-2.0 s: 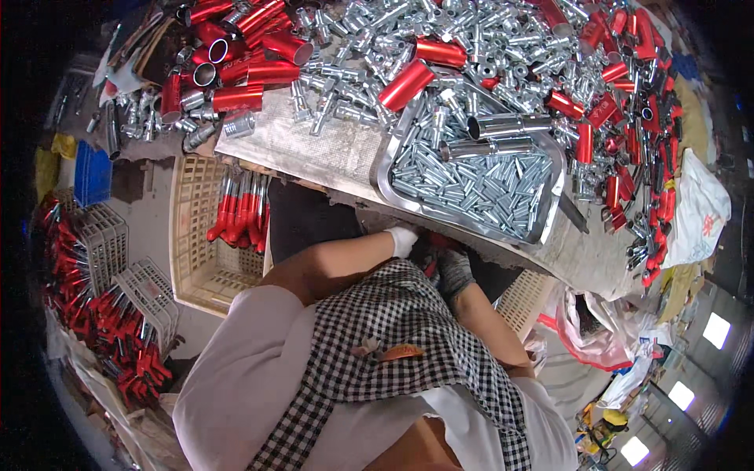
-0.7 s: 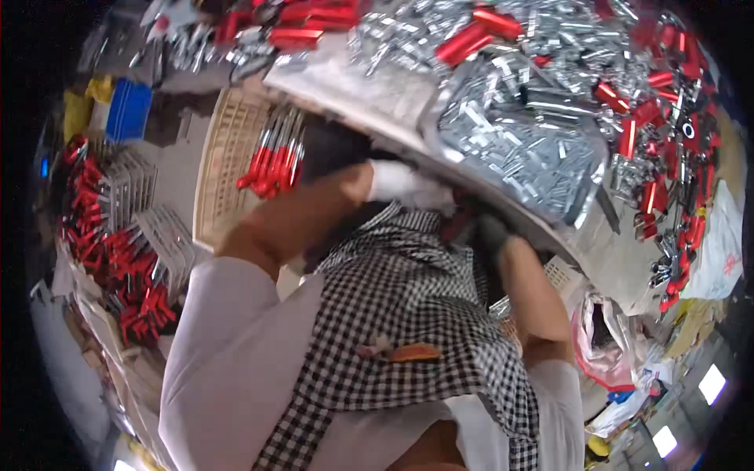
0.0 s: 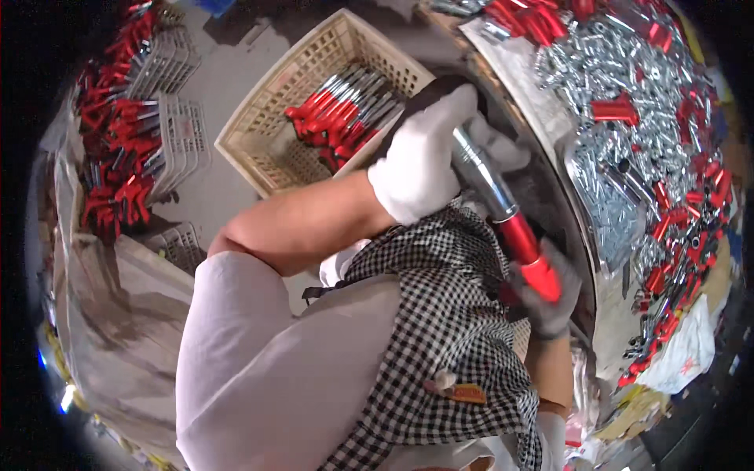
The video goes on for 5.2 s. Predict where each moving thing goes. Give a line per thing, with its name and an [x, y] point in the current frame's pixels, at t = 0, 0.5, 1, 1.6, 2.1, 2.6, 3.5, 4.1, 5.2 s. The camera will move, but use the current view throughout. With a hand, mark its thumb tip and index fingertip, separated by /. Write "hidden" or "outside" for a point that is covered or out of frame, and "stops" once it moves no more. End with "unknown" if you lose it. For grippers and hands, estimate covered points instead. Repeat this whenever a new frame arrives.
assembled chrome tool with red pistol grip: [509, 221] [453, 129] [294, 161] hidden hidden hidden hidden hidden hidden
left hand: [469, 92]/[473, 118] [391, 48]/[452, 63] [322, 153]/[323, 155] [433, 93]/[443, 88] [570, 249]/[608, 239] [517, 213]/[521, 199] [437, 208]/[436, 198] [449, 206]/[445, 198] [488, 277]/[478, 268]
right hand: [528, 281]/[539, 247] [506, 207]/[467, 171] [469, 231]/[471, 206] [491, 205]/[493, 185] [596, 241]/[581, 206] [575, 243]/[559, 208] [478, 260]/[490, 230] [479, 250]/[489, 234] [482, 244]/[483, 226]

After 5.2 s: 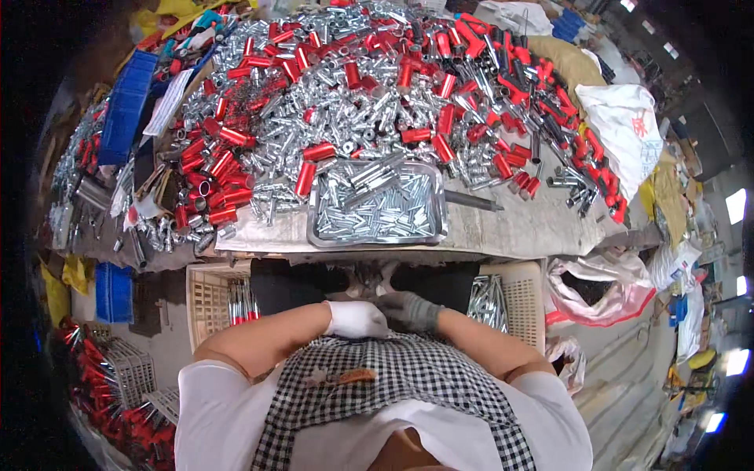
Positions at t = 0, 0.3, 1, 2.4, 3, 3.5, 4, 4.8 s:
narrow chrome inner tube: hidden hidden hidden hidden [275, 100] [347, 196] [372, 218] [330, 219]
left hand: [385, 335]/[383, 334] [399, 338]/[393, 341] [389, 325]/[383, 321] [273, 122]/[269, 120] [277, 109]/[274, 92] [353, 205]/[354, 194] [393, 222]/[387, 207] [354, 227]/[353, 207]
right hand: [378, 316]/[370, 305] [377, 326]/[372, 305] [395, 317]/[384, 303] [399, 240]/[392, 226] [461, 212]/[467, 208] [502, 169]/[508, 169] [393, 253]/[399, 225] [373, 270]/[367, 255]

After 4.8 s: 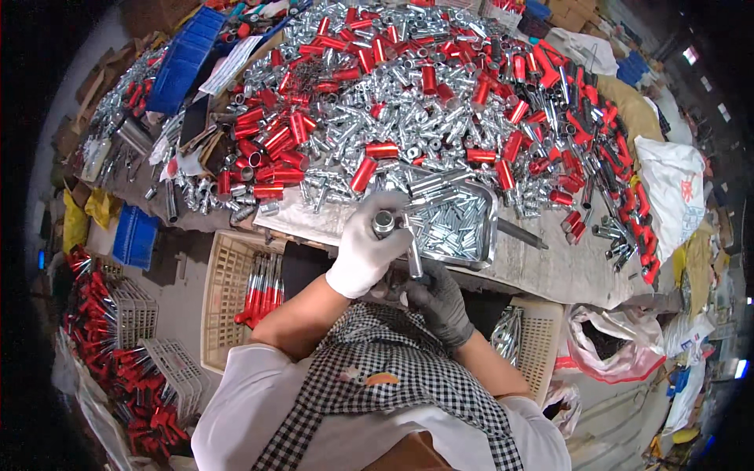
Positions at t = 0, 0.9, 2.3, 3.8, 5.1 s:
narrow chrome inner tube: [383, 224] [442, 260] [447, 281] [466, 261] [483, 279]
wide chrome outer tube: [438, 181] [438, 181] [438, 181] [415, 186] [466, 261]
left hand: [406, 237]/[408, 217] [414, 215]/[423, 188] [411, 283]/[428, 259] [388, 176]/[399, 162] [437, 230]/[456, 218]
right hand: [412, 283]/[408, 265] [428, 268]/[424, 253] [457, 297]/[459, 277] [464, 282]/[474, 265] [469, 290]/[473, 274]

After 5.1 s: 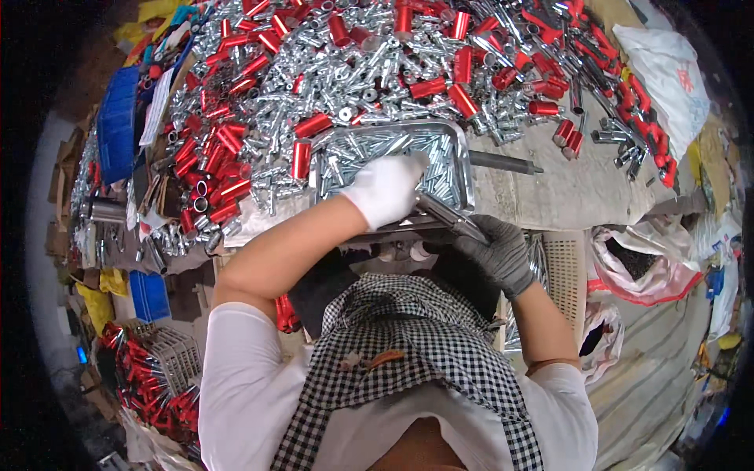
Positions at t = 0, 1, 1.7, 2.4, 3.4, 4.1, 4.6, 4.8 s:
narrow chrome inner tube: [469, 230] [444, 265] hidden hidden hidden hidden hidden hidden
wide chrome outer tube: [444, 213] [392, 262] [397, 277] [390, 280] [411, 219] [383, 234] [381, 254] [383, 263]
red metal sleeve: [300, 160] [300, 160] [300, 160] [300, 160] [300, 152] [298, 187] [310, 230] [340, 223]
left hand: [402, 189]/[420, 168] [353, 206]/[364, 215] [376, 237]/[379, 242] [389, 291]/[385, 261] [323, 157]/[295, 133] [297, 196]/[293, 153] [314, 241]/[324, 213] [338, 231]/[339, 198]
right hand: [454, 247]/[457, 226] [416, 283]/[413, 242] [402, 286]/[403, 247] [412, 290]/[406, 254] [439, 256]/[435, 226] [425, 272]/[409, 247] [420, 278]/[408, 249] [411, 283]/[394, 259]

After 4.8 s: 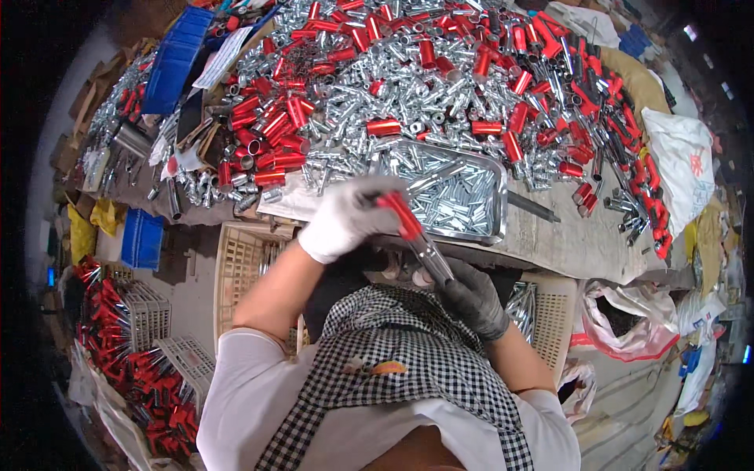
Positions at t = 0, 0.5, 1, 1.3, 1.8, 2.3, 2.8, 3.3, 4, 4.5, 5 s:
wide chrome outer tube: [431, 259] [405, 277] [388, 304] [388, 306] hidden hidden hidden hidden hidden hidden hidden
red metal sleeve: [401, 215] [412, 228] [400, 252] [399, 252] [347, 220] [347, 216] [389, 225] [420, 230] [408, 228] [423, 227] [416, 212]
steel pin with spring: hidden hidden hidden hidden hidden hidden hidden hidden hidden [460, 228] [460, 209]
left hand: [396, 222]/[402, 194] [405, 209]/[422, 186] [407, 270]/[410, 279] [417, 281]/[408, 293] [374, 245]/[367, 242] [372, 235]/[368, 236] [409, 252]/[398, 251] [433, 258]/[418, 255] [421, 255]/[410, 243] [414, 241]/[414, 223] [414, 225]/[409, 213]
right hand: [446, 284]/[428, 264] [402, 289]/[393, 267] [513, 211]/[508, 204] [487, 197]/[489, 188] [419, 188]/[427, 172] [365, 290]/[376, 268] [421, 325]/[412, 288] [553, 157]/[551, 142] [517, 159]/[526, 148] [469, 226]/[461, 209] [469, 198]/[462, 187]

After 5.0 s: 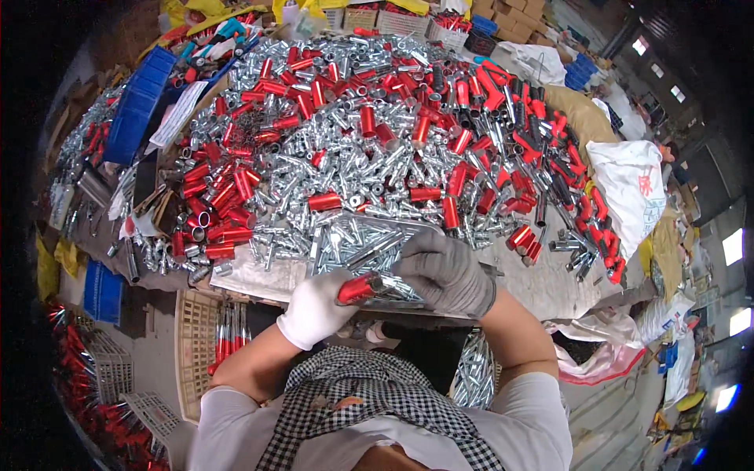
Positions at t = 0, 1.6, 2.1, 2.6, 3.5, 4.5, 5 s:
red metal sleeve: [358, 288] [342, 274] [346, 275] [341, 276] [325, 321] [356, 368] [350, 319]
steel pin with spring: [398, 286] [378, 246] [381, 249] [376, 249] [362, 320] hidden hidden
red and black pistol grip handle: hidden hidden [452, 130] [488, 144] [401, 357] [403, 369] [392, 372]
left hand: [359, 298]/[353, 287] [353, 289]/[342, 283] [352, 289]/[342, 284] [350, 293]/[341, 280] [315, 326]/[309, 316] [341, 384]/[336, 373] [329, 294]/[325, 288]
right hand: [407, 274]/[399, 267] [439, 133]/[437, 110] [446, 149]/[444, 120] [504, 180]/[497, 156] [407, 376]/[389, 332] [404, 381]/[380, 364] [404, 325]/[347, 340]

